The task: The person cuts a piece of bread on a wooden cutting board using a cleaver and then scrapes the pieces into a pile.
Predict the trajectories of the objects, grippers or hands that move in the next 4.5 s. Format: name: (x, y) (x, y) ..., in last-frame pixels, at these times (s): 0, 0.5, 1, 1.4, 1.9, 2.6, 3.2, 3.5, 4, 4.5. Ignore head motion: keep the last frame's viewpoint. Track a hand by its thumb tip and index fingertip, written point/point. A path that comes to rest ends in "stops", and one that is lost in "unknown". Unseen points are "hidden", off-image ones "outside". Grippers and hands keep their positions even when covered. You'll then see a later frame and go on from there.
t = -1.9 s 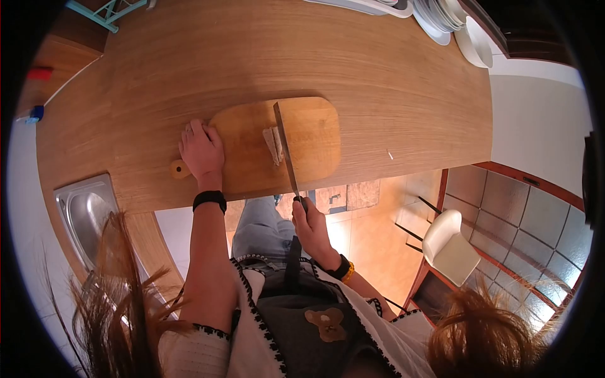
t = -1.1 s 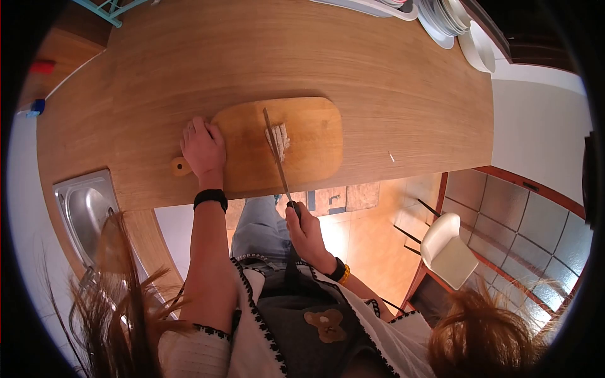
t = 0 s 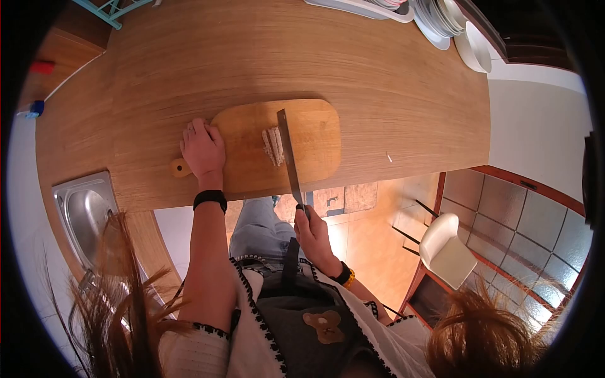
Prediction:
steel cleaver with black handle: (291, 168) (284, 169) (288, 168) (296, 168) (284, 170) (290, 168) (291, 167) (282, 172) stops

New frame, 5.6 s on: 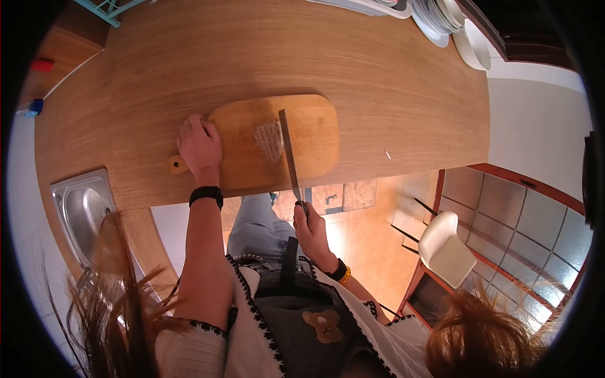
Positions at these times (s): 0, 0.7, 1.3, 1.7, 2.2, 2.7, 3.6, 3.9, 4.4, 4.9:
steel cleaver with black handle: (290, 165) (285, 172) (285, 172) (309, 180) (323, 202) (327, 220) (335, 215) (332, 202) (331, 176) (313, 148)
right hand: (297, 208)/(297, 218) (291, 212)/(295, 220) (291, 214)/(293, 223) (306, 224)/(304, 234) (317, 239)/(319, 238) (331, 254)/(333, 255) (351, 219)/(355, 213) (352, 202)/(357, 199) (350, 177)/(354, 173) (339, 151)/(344, 148)

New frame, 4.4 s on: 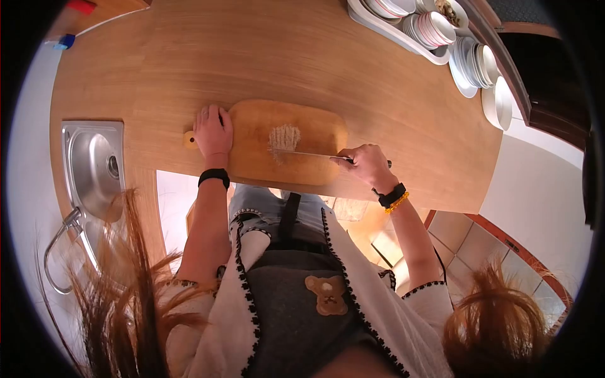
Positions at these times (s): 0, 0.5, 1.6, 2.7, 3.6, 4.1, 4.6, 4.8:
steel cleaver with black handle: (320, 155) (311, 126) (305, 148) (320, 159) (331, 165) (318, 160) (282, 145) (294, 148)
piece of bread: (284, 141) (284, 141) (284, 141) (284, 141) (284, 141) (299, 143) (304, 145) (309, 147)
left hand: (221, 109)/(218, 113) (219, 108)/(216, 114) (219, 105)/(216, 111) (230, 103)/(226, 108) (259, 115)/(255, 113) (259, 114)/(256, 111) (263, 109)/(257, 109) (267, 110)/(261, 110)
right hand: (334, 161)/(340, 159) (331, 135)/(337, 135) (327, 156)/(330, 153) (336, 172)/(341, 170) (320, 189)/(326, 179) (302, 188)/(319, 173) (270, 176)/(283, 159) (280, 180)/(295, 163)

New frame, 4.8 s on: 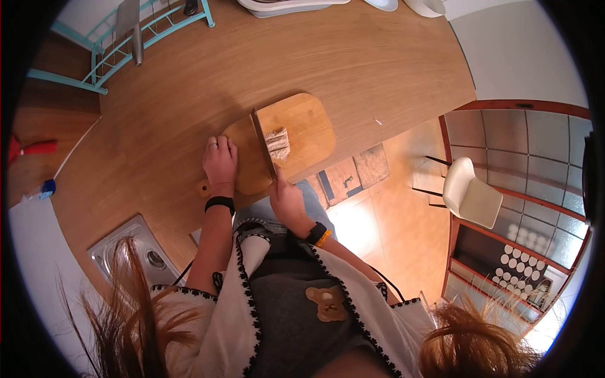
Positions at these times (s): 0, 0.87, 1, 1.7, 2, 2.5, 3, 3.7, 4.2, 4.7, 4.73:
steel cleaver with black handle: (266, 153) (309, 173) (306, 168) (308, 156) (305, 159) (303, 159) (257, 140) (279, 136) (315, 132) (295, 132) (298, 130)
piece of bread: (277, 144) (279, 144) (279, 144) (281, 145) (282, 143) (282, 140) (282, 140) (290, 139) (286, 141) (280, 142) (280, 143)
right hand: (272, 183)/(275, 164) (330, 175)/(331, 170) (326, 167)/(332, 165) (321, 155)/(332, 153) (321, 159)/(333, 156) (322, 164)/(325, 159) (263, 168)/(265, 153) (283, 163)/(288, 149) (315, 157)/(319, 142) (299, 159)/(301, 144) (302, 156)/(304, 142)

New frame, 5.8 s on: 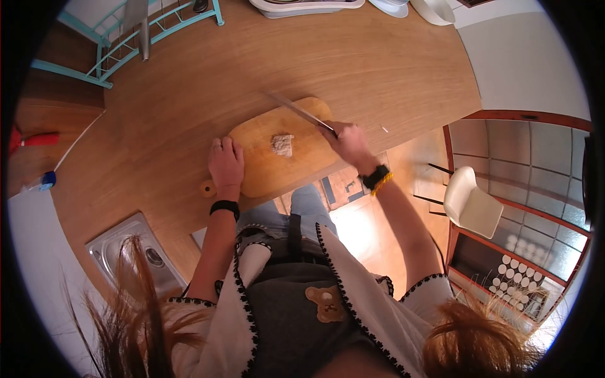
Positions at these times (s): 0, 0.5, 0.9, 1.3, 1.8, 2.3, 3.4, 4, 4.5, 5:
steel cleaver with black handle: (307, 115) (262, 143) (282, 144) (316, 137) (304, 133) (299, 166) (301, 137) (345, 156) (303, 166) (290, 160)
right hand: (320, 130)/(323, 129) (268, 173)/(270, 164) (285, 169)/(288, 164) (314, 163)/(316, 156) (304, 159)/(309, 154) (317, 168)/(322, 165) (317, 137)/(326, 135) (352, 170)/(345, 181) (311, 204)/(317, 201) (305, 197)/(309, 195)

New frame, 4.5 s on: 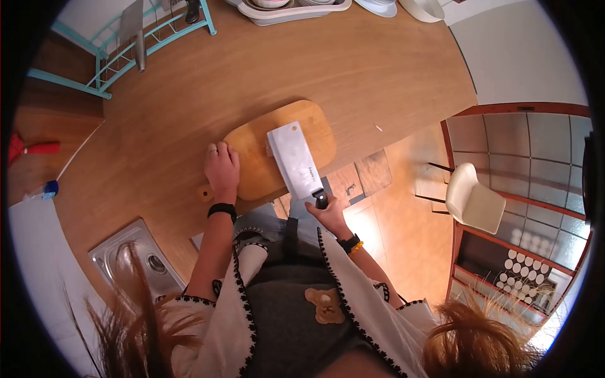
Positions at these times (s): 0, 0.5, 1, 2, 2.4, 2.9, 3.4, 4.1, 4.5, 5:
steel cleaver with black handle: (298, 167) (285, 162) (332, 160) (288, 160) (284, 160) (295, 158) (291, 163) (304, 158) (286, 161) (286, 162)
right hand: (307, 205)/(313, 202) (301, 198)/(305, 196) (327, 196)/(334, 203) (306, 192)/(310, 187) (299, 192)/(303, 188) (305, 190)/(307, 197) (306, 194)/(309, 198) (312, 192)/(314, 195) (303, 193)/(307, 189) (303, 194)/(306, 192)

